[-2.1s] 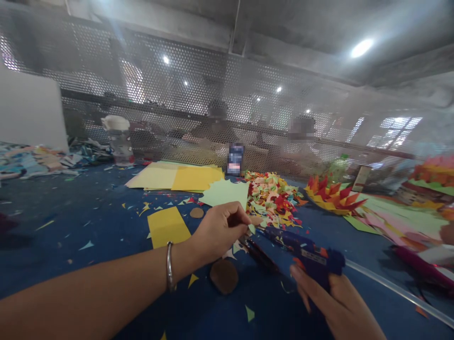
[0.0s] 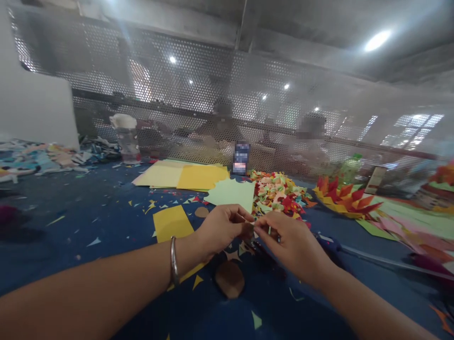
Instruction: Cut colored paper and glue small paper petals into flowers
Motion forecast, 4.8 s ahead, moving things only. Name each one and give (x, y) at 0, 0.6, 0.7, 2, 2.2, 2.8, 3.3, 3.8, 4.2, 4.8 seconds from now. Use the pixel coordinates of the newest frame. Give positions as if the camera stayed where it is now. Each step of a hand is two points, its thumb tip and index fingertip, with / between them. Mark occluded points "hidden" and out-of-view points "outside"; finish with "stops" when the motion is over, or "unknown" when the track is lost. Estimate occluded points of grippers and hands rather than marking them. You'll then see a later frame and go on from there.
small paper petal flower: (254, 223) (258, 228) (258, 228) (247, 234) (248, 233) (253, 225) (254, 228) (254, 225) (254, 226) (257, 222)
larger brown cardboard disc: (230, 279) (230, 279) (230, 279) (233, 288) (234, 291) (236, 268) (250, 246) (244, 245) (246, 236) (231, 255)
left hand: (259, 228)/(254, 224) (258, 228)/(255, 228) (256, 226)/(252, 227) (243, 291)/(231, 264) (239, 291)/(232, 270) (242, 265)/(237, 252) (244, 247)/(246, 236) (237, 242)/(244, 234) (239, 235)/(242, 228) (228, 231)/(232, 230)
right hand: (261, 228)/(258, 233) (262, 225)/(263, 238) (261, 225)/(262, 238) (253, 238)/(258, 251) (256, 234)/(258, 246) (260, 230)/(264, 242) (261, 231)/(260, 241) (262, 230)/(264, 242) (263, 229)/(264, 241) (265, 228)/(268, 238)

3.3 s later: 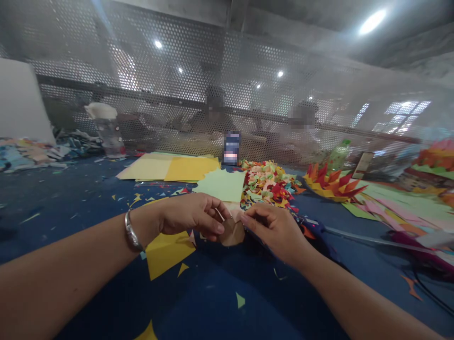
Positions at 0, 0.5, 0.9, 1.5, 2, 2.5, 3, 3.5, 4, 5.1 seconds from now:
larger brown cardboard disc: (231, 232) (225, 232) (226, 223) (209, 242) stops
left hand: (226, 234)/(229, 223) (219, 229)/(228, 221) (222, 222)/(225, 216) (212, 219)/(217, 218) (240, 211)/(238, 207) (236, 213)/(238, 204) (229, 219)/(238, 204) (228, 218)/(240, 205) (226, 216)/(243, 198) (224, 216)/(247, 199)

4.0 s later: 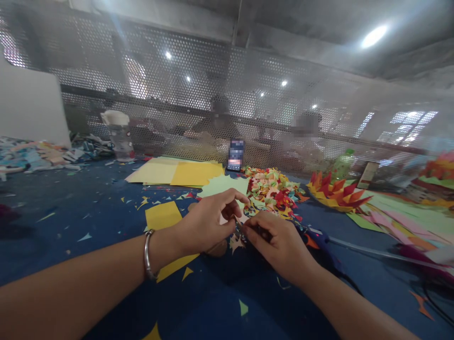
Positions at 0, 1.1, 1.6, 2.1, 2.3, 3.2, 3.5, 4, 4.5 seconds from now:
left hand: (232, 222)/(248, 205) (230, 222)/(252, 205) (230, 224)/(251, 203) (233, 228)/(253, 202) (234, 226)/(251, 200) (235, 226)/(249, 222) (234, 223)/(251, 222) (235, 227)/(246, 230) (242, 221)/(241, 225)
right hand: (247, 229)/(248, 237) (250, 227)/(247, 237) (249, 231)/(247, 238) (251, 237)/(247, 239) (250, 236)/(247, 239) (251, 227)/(255, 238) (251, 227)/(252, 235) (251, 225)/(255, 236) (253, 224)/(257, 237)

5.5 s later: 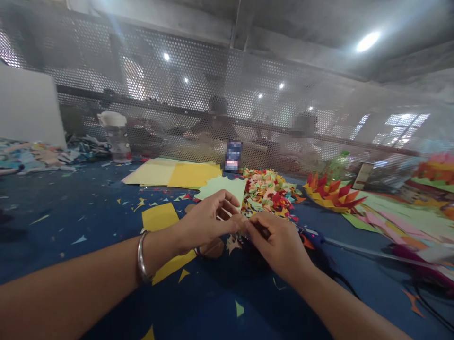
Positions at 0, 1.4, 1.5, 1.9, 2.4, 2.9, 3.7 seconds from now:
blue hot glue gun: (311, 237) hidden hidden (308, 237) (325, 235) (329, 247) (303, 252)
small paper petal flower: (243, 220) (234, 219) (234, 218) (234, 217) (234, 218) (236, 221) (243, 233)
left hand: (243, 226)/(238, 210) (233, 214)/(229, 212) (233, 213)/(229, 212) (231, 214)/(229, 211) (232, 215)/(228, 212) (231, 219)/(230, 216) (245, 227)/(240, 224)
right hand: (248, 223)/(250, 234) (276, 234)/(282, 243) (293, 239)/(298, 245) (315, 251)/(323, 249) (331, 250)/(336, 258) (327, 250)/(330, 263) (290, 268)/(297, 293)

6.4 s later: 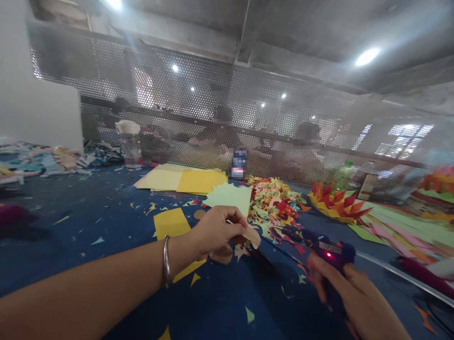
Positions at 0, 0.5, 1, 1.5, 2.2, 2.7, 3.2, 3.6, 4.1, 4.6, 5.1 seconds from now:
blue hot glue gun: (328, 252) (345, 249) (340, 250) (334, 251) stops
small paper petal flower: (251, 235) (243, 219) (252, 221) (253, 224) (252, 226) (247, 221) (247, 222) (237, 246) stops
larger brown cardboard disc: (221, 254) (221, 254) (221, 254) (221, 254) (221, 254) (221, 254) (221, 254) (221, 254) (214, 243) (209, 241) (209, 241)
dark-handled snips: (260, 258) (260, 258) (260, 258) (260, 258) (260, 258) (260, 258) (260, 258) (260, 258) (247, 224) (259, 218) (254, 208)
left hand: (248, 231)/(247, 229) (247, 220)/(243, 219) (251, 220)/(245, 222) (253, 221)/(245, 225) (256, 221)/(251, 226) (249, 215)/(247, 223) (242, 205)/(239, 218) (229, 214)/(226, 218) (219, 246)/(216, 231) (207, 206)/(208, 208) (201, 224)/(194, 212)
right hand: (313, 258)/(323, 296) (340, 252)/(338, 252) unknown

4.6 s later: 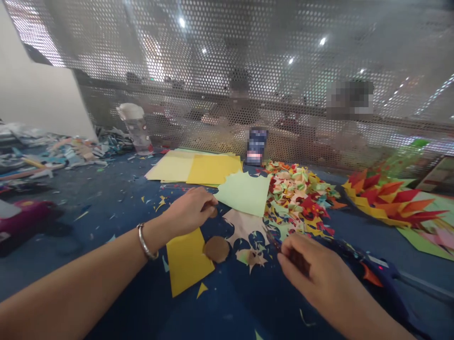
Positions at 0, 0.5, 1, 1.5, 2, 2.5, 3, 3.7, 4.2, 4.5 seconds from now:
larger brown cardboard disc: (216, 249) (216, 249) (212, 235) (218, 222) (218, 222) hidden hidden hidden hidden hidden
dark-handled snips: (277, 244) (272, 231) (272, 231) (277, 226) (277, 225) (268, 234) (270, 242) (265, 230) (262, 239) (261, 239)
yellow paper strip: (188, 258) (188, 258) (188, 258) (185, 248) (184, 230) (194, 247) (218, 262) (215, 246) (216, 251) (216, 251)
left hand: (215, 208)/(217, 207) (207, 231)/(201, 213) (213, 240)/(219, 229) (189, 220)/(183, 205) (191, 204)/(186, 200) (213, 237)/(227, 197) (245, 256)/(252, 221) (243, 227)/(241, 233) (247, 238)/(244, 244) (248, 237)/(244, 242)
right hand: (283, 257)/(292, 267) (283, 242)/(287, 250) (283, 239)/(289, 247) (283, 239)/(281, 229) (279, 243)/(274, 227) (264, 239)/(268, 252) (261, 248)/(264, 259) (271, 240)/(276, 259) (268, 246)/(278, 268) (268, 244)/(278, 268)

